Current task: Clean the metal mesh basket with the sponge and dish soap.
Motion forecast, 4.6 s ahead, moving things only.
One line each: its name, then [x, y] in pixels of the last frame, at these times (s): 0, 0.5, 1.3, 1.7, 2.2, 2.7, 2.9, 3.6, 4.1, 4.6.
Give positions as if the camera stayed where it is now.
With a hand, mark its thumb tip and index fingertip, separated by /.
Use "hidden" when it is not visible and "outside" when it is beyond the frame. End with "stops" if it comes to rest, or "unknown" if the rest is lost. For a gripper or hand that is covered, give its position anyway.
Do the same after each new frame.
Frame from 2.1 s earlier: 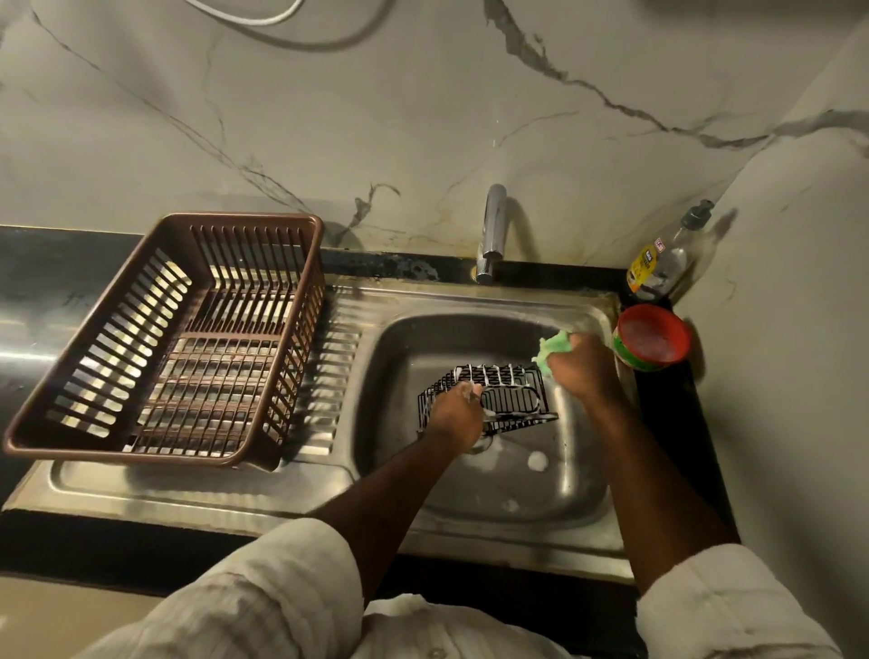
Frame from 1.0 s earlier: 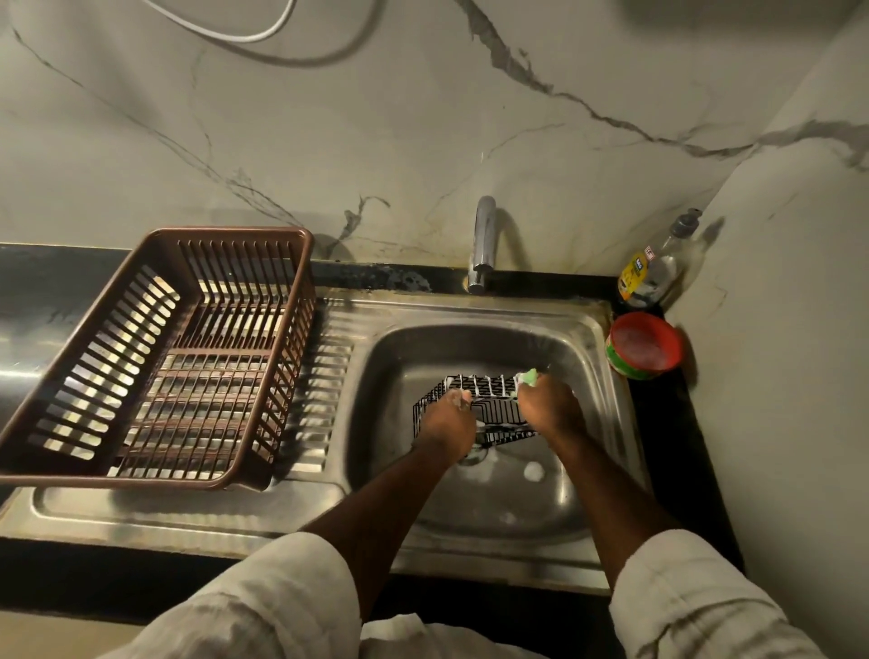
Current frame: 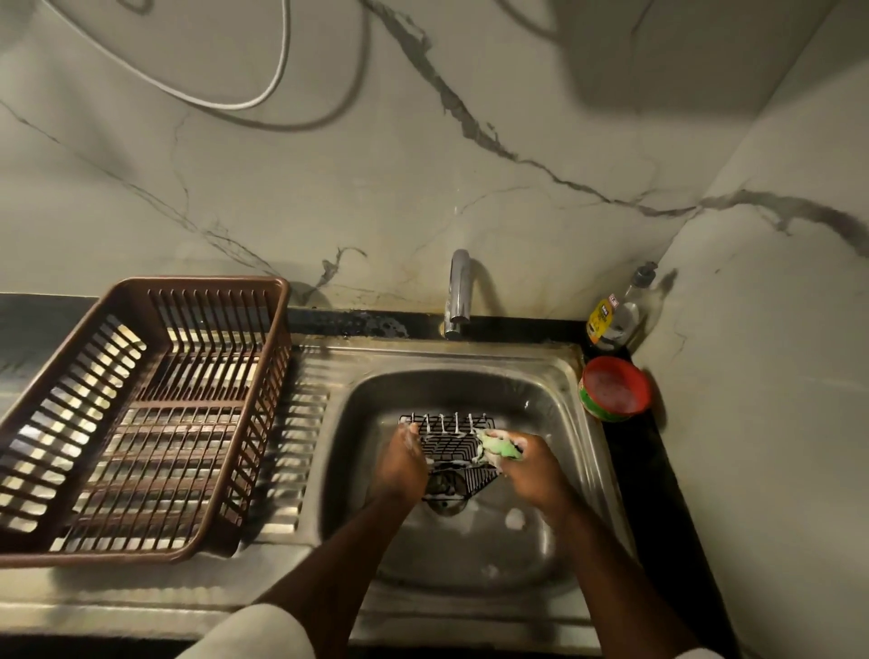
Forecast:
black wire mesh basket: [447, 455] [446, 456] [417, 469] [400, 465] [399, 465] [390, 460] [395, 460] [382, 461] stops
green sponge: [498, 446] [493, 460] [464, 469] [480, 446] [463, 450] [440, 430] [449, 439] [475, 427] [432, 451] [420, 451]
left hand: [411, 436]/[414, 437] [410, 441]/[406, 432] [438, 485]/[439, 423] [424, 489]/[428, 435] [411, 484]/[428, 437] [381, 468]/[402, 423] [389, 465]/[407, 422] [368, 476]/[392, 431] [360, 490]/[382, 431] [354, 480]/[376, 424]
right hand: [495, 461]/[482, 434] [495, 475]/[485, 441] [452, 474]/[448, 455] [481, 455]/[482, 447] [459, 454]/[457, 445] [437, 422]/[432, 420] [442, 440]/[441, 432] [486, 431]/[476, 414] [437, 432]/[431, 435] [426, 457]/[416, 440]

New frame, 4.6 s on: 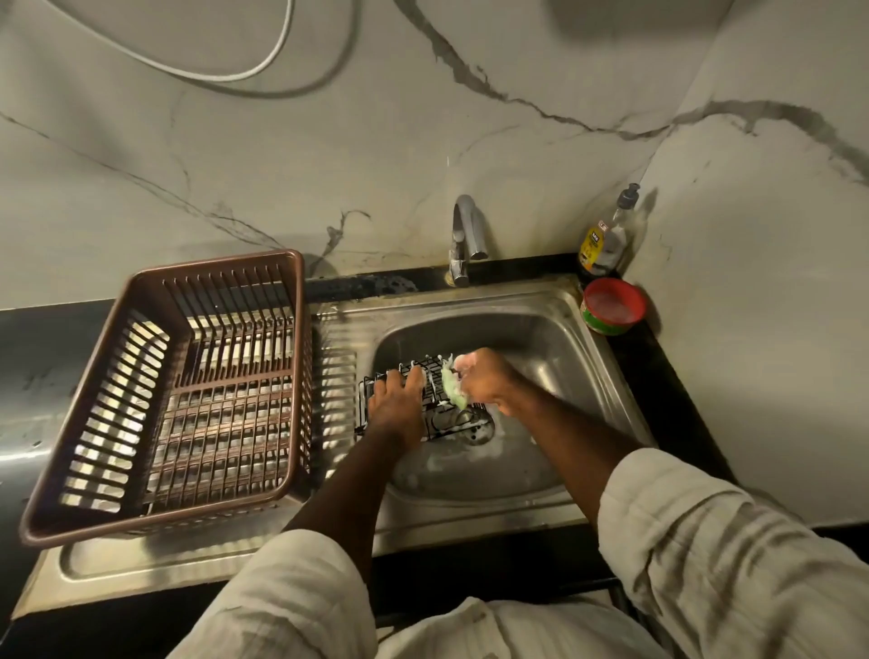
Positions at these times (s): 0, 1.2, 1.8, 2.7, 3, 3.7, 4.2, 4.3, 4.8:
black wire mesh basket: [422, 398] [427, 399] [427, 401] [426, 399] [424, 399] [433, 400] [430, 404] [431, 403] [462, 403]
green sponge: [455, 385] [482, 384] [464, 391] [477, 391] [469, 388] [494, 381] [479, 393] [483, 395] [493, 390]
left hand: [402, 419]/[411, 368] [403, 419]/[423, 375] [416, 424]/[426, 374] [410, 422]/[423, 367] [406, 421]/[417, 368] [423, 423]/[432, 368] [422, 426]/[429, 372] [425, 425]/[431, 376] [477, 434]/[445, 417]
right hand: [461, 389]/[449, 377] [488, 391]/[481, 388] [471, 400]/[474, 391] [479, 399]/[476, 399] [464, 393]/[472, 397] [496, 381]/[494, 387] [475, 396]/[477, 403] [477, 395]/[480, 405] [493, 394]/[496, 388]

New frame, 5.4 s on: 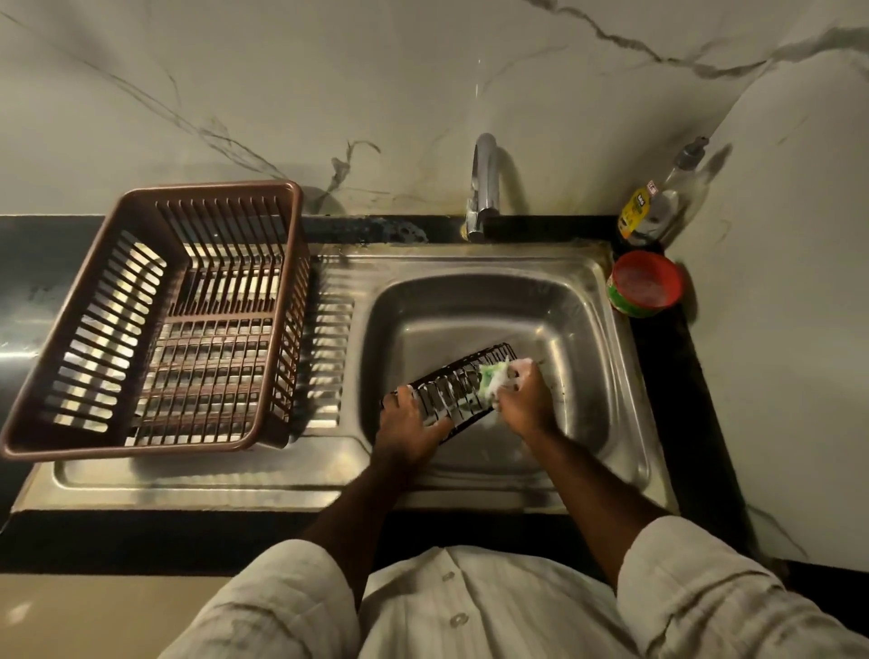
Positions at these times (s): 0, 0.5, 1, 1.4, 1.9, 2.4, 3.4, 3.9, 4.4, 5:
green sponge: [494, 379] [477, 379] [484, 383] [500, 379] [497, 394] [503, 382] [502, 390] [527, 375] [518, 364] [500, 355]
left hand: [454, 417]/[420, 404] [448, 426]/[410, 406] [446, 426]/[409, 405] [443, 432]/[415, 404] [442, 428]/[408, 392] [442, 426]/[413, 401] [442, 419]/[413, 400] [444, 417]/[409, 399] [439, 419]/[409, 396] [439, 419]/[405, 391]
right hand: [502, 391]/[506, 370] [482, 391]/[477, 371] [490, 391]/[486, 377] [501, 382]/[504, 371] [501, 397]/[506, 394] [509, 389]/[510, 384] [504, 393]/[500, 384] [517, 379]/[520, 374] [524, 362]/[522, 363] [505, 369]/[503, 351]

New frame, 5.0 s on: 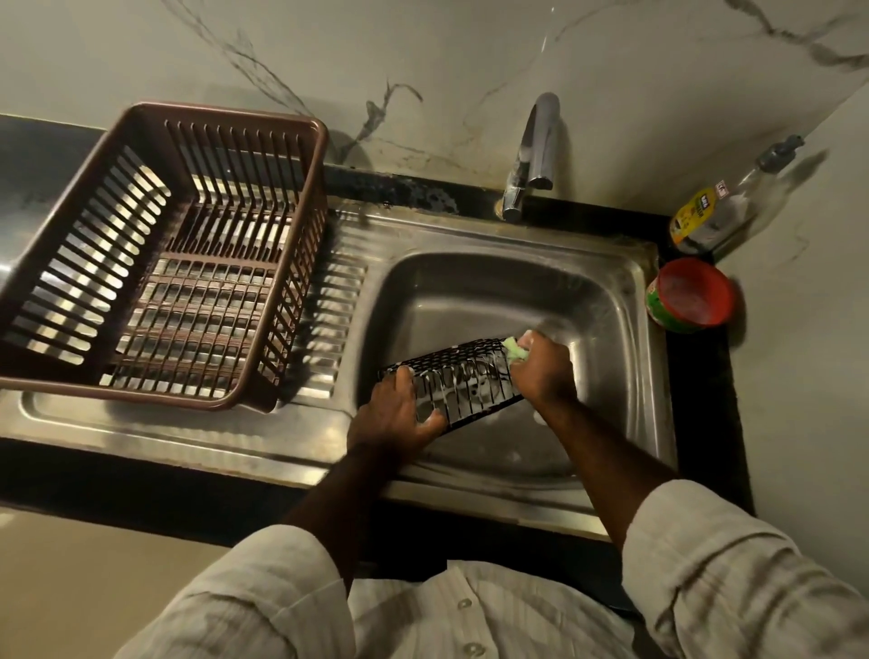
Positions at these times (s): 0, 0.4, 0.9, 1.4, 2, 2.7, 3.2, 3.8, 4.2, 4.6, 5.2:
black wire mesh basket: [454, 386] [457, 385] [452, 380] [458, 379] [455, 377] [459, 378] [459, 379] [458, 377] [458, 376] [466, 368] [465, 340]
green sponge: [516, 351] [516, 358] [511, 356] [538, 350] [523, 347] [529, 349] [519, 383] [525, 385] [506, 391] [489, 384] [501, 308]
left hand: [441, 409]/[408, 373] [441, 410]/[411, 374] [438, 403]/[407, 369] [437, 402]/[407, 367] [436, 401]/[409, 369] [438, 401]/[408, 369] [436, 396]/[409, 367] [437, 396]/[413, 374] [437, 394]/[413, 377] [457, 368]/[427, 353] [451, 344]/[430, 314]
right hand: [519, 366]/[519, 346] [508, 369]/[514, 373] [520, 365]/[521, 348] [545, 356]/[550, 346] [530, 360]/[530, 345] [533, 356]/[535, 345] [522, 392]/[522, 379] [527, 391]/[525, 385] [498, 405]/[500, 402] [471, 422]/[481, 388] [495, 320]/[493, 302]

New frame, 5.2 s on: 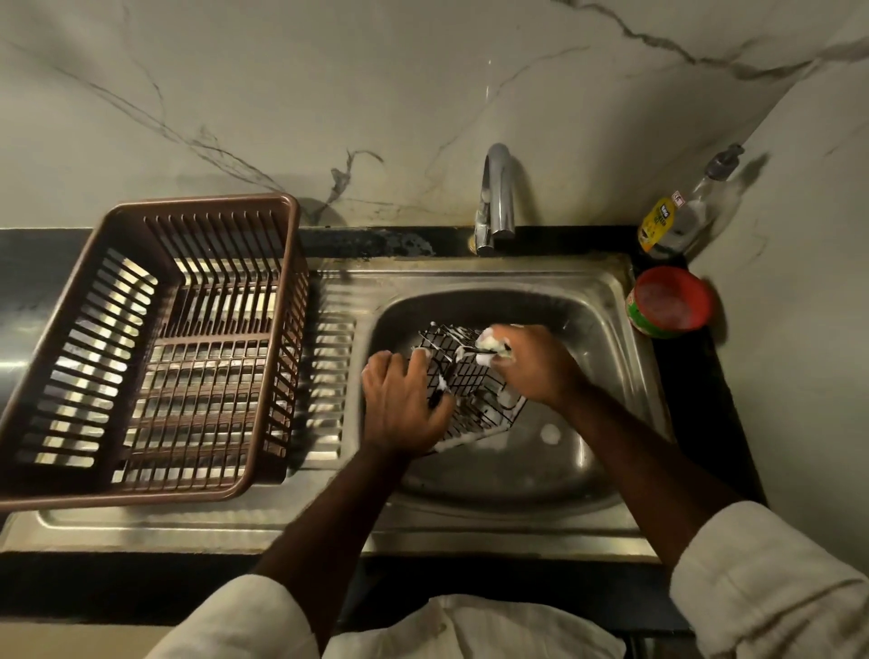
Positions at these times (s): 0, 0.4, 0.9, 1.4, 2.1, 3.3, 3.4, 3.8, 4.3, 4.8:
black wire mesh basket: [459, 383] [468, 386] [499, 387] [502, 388] [469, 378] [470, 396] [469, 397] [467, 396] [463, 389] [457, 389]
green sponge: [489, 347] [526, 346] [493, 416] [501, 420] [514, 425] [499, 487] [500, 489] [494, 488] [511, 393] [418, 359]
left hand: [446, 390]/[422, 363] [432, 370]/[407, 342] [444, 351]/[420, 341] [439, 358]/[420, 346] [493, 378]/[457, 348] [458, 449]/[487, 433] [452, 462]/[481, 445] [444, 481]/[480, 437] [458, 427]/[476, 414] [464, 431]/[471, 425]
right hand: [485, 359]/[480, 342] [520, 356]/[528, 340] [520, 428]/[501, 407] [436, 453]/[429, 445] [519, 415]/[500, 414] [489, 462]/[483, 472] [484, 464]/[478, 469] [484, 465]/[478, 467] [523, 419]/[515, 375] [414, 365]/[414, 360]

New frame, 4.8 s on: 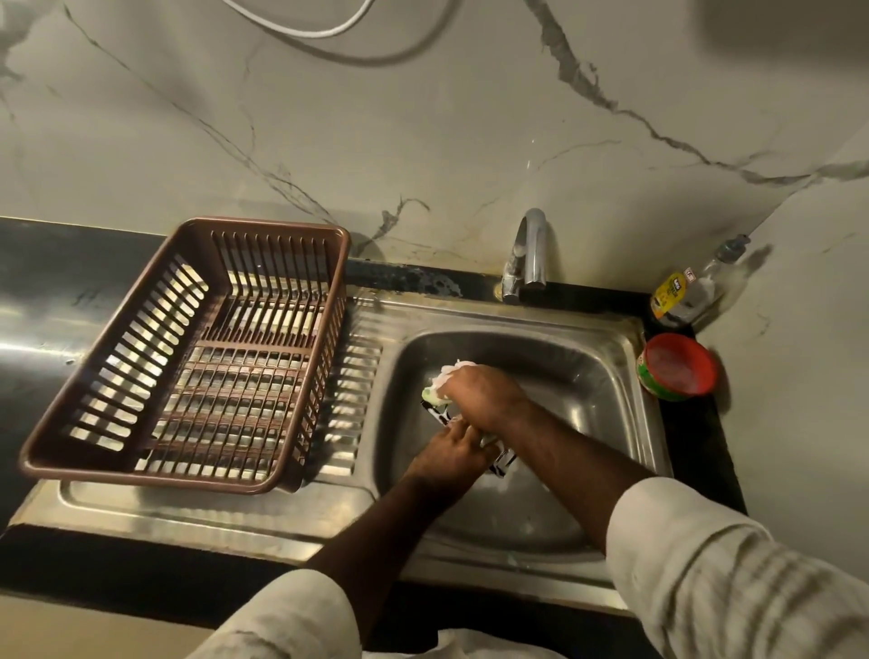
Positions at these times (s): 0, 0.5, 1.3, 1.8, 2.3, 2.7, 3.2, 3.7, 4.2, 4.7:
black wire mesh basket: [472, 423] [468, 423] [454, 420] [458, 428] [456, 433] [453, 435] [452, 434] [455, 438] [455, 429] [463, 436]
green sponge: [440, 389] [436, 384] [499, 373] [504, 445] [466, 466] [493, 465] [473, 472] [489, 444] [482, 443] [474, 432]
left hand: [476, 463]/[481, 459] [461, 456]/[477, 445] [446, 434]/[424, 408] [451, 468]/[443, 441] [440, 486]/[429, 470] [446, 472]/[436, 449] [436, 477]/[433, 442] [449, 455]/[436, 440] [450, 433]/[433, 428] [443, 429]/[424, 435]
right hand: [436, 393]/[436, 390] [444, 392]/[437, 387] [508, 389]/[514, 363] [509, 472]/[516, 423] [484, 495]/[461, 466] [509, 499]/[487, 462] [499, 508]/[468, 470] [509, 457]/[491, 433] [491, 455]/[478, 448] [472, 439]/[466, 432]

